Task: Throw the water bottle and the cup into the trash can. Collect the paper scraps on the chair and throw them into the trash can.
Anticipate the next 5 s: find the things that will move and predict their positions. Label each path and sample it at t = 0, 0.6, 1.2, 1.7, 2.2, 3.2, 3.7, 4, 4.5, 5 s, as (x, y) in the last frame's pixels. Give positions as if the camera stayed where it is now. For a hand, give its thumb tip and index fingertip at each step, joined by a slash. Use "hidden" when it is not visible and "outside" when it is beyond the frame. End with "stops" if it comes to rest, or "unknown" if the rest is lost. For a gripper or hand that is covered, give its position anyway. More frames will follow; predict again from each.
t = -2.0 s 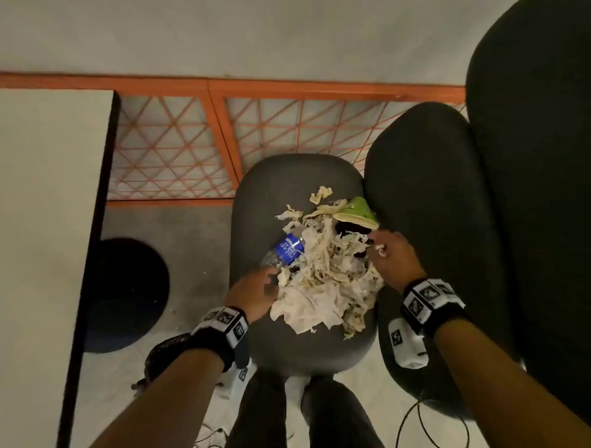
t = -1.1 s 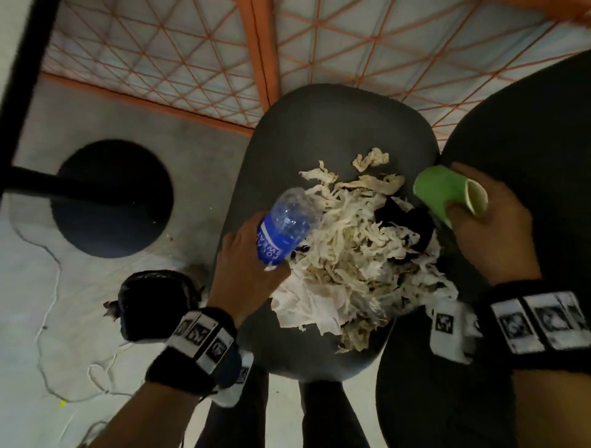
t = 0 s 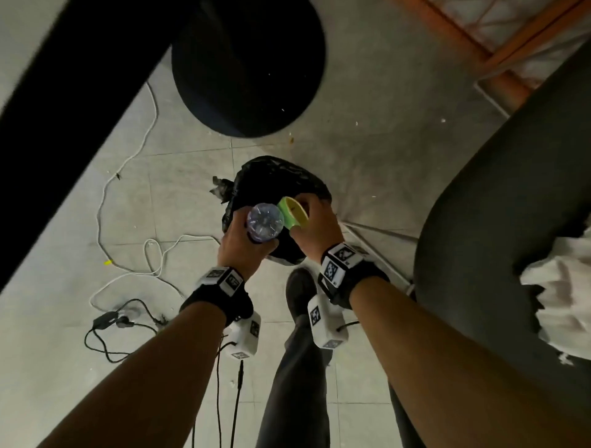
crumpled white tissue and paper scraps: (563, 296) (563, 296) (582, 276) outside outside hidden hidden hidden hidden hidden
left hand: (277, 245)/(255, 215) (408, 336)/(405, 290) outside outside outside unknown
right hand: (294, 229)/(297, 202) (507, 315)/(496, 279) outside outside outside unknown

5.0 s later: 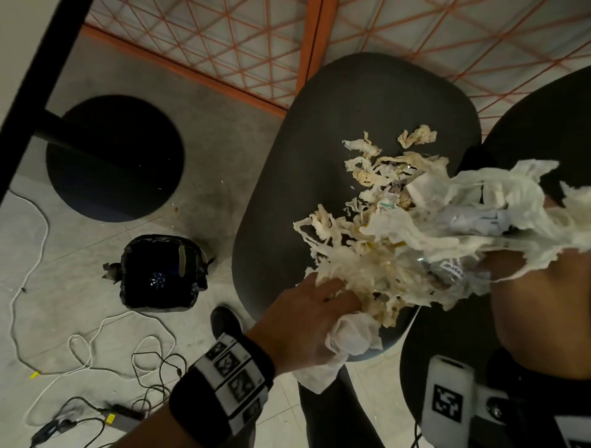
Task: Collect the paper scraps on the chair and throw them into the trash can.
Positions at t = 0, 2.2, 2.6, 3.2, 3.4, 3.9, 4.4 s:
crumpled white tissue and paper scraps: hidden (102, 323) (170, 270) (179, 263) stops
large bunch of white shredded paper: hidden (137, 259) (158, 252) (172, 252) stops

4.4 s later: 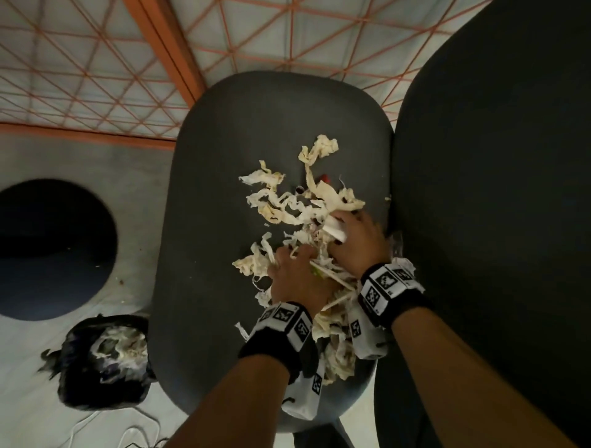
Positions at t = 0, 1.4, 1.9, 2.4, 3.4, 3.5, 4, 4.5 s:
paper scraps with yellow wrapper and straw: (314, 268) outside (62, 406) (72, 387) (119, 351) stops
paper scraps with foil wrapper: (339, 224) hidden outside (99, 342) (124, 336) stops
bunch of beige paper scraps: hidden (318, 274) (318, 274) (318, 274) (318, 274) (318, 274) (319, 270) (304, 293)
left hand: (336, 280)/(315, 251) outside unknown

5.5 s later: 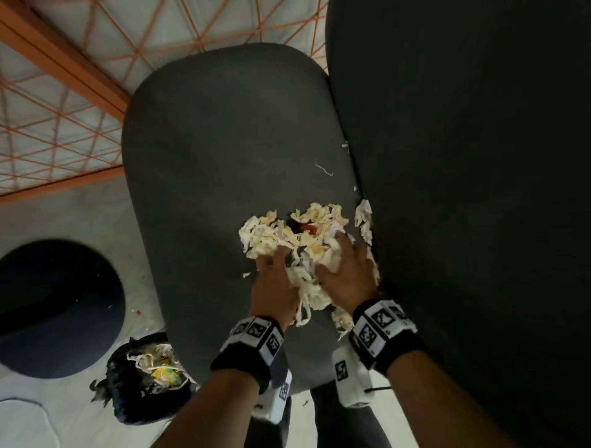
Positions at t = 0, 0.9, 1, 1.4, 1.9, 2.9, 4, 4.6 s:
bunch of beige paper scraps: (303, 248) (302, 277) (301, 277) (305, 259) (302, 273) (314, 259) (123, 333) (92, 411)
left hand: (293, 291)/(291, 250) (349, 147)/(344, 139) (346, 142)/(344, 140) (316, 225)/(320, 229) (362, 193)/(356, 183) (318, 317)/(317, 233) (143, 364)/(140, 354) (126, 404)/(94, 415)
right hand: (315, 266)/(336, 232) (339, 221)/(355, 204) (340, 224)/(353, 209) (346, 242)/(340, 230) (330, 247)/(339, 228) (308, 289)/(337, 234) (128, 398)/(116, 339) (117, 431)/(105, 402)

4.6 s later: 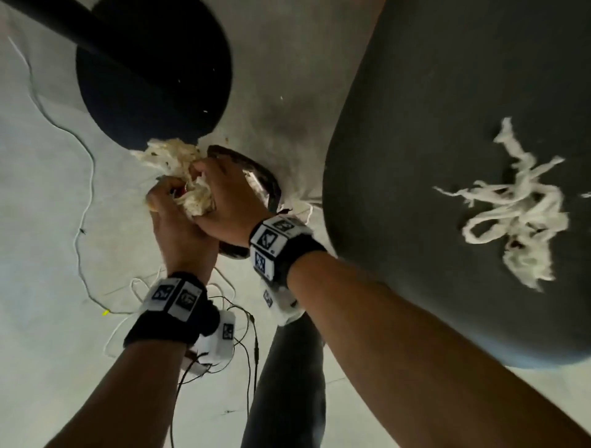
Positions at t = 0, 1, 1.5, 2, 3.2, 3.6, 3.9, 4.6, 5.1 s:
bunch of beige paper scraps: (182, 176) (235, 198) stops
small wad of white paper scraps: (519, 212) (519, 212) (519, 212) (509, 226) outside outside outside outside outside
left hand: (216, 199)/(179, 183) (213, 219)/(199, 178) (555, 160)/(590, 96) (536, 288)/(563, 218) outside outside outside outside outside
right hand: (196, 218)/(198, 178) (230, 231)/(228, 192) outside outside outside outside outside outside outside

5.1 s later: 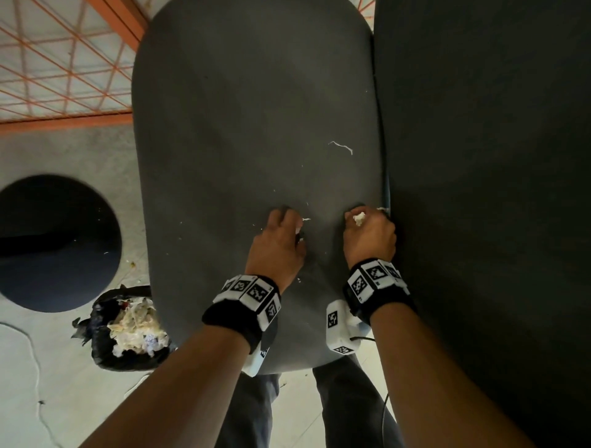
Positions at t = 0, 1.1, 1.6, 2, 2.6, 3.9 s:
small wad of white paper scraps: (359, 220) (306, 302) (314, 309) (326, 299) (351, 286) (360, 300)
left hand: (303, 241)/(299, 228) (304, 288)/(308, 288) (261, 258)/(258, 258) (324, 275)/(329, 279) (306, 214)/(302, 219) (377, 212)/(372, 210)
right hand: (352, 210)/(350, 215) (296, 252)/(293, 281) (309, 256)/(305, 283) (325, 240)/(309, 271) (357, 232)/(351, 266) (361, 260)/(352, 274)

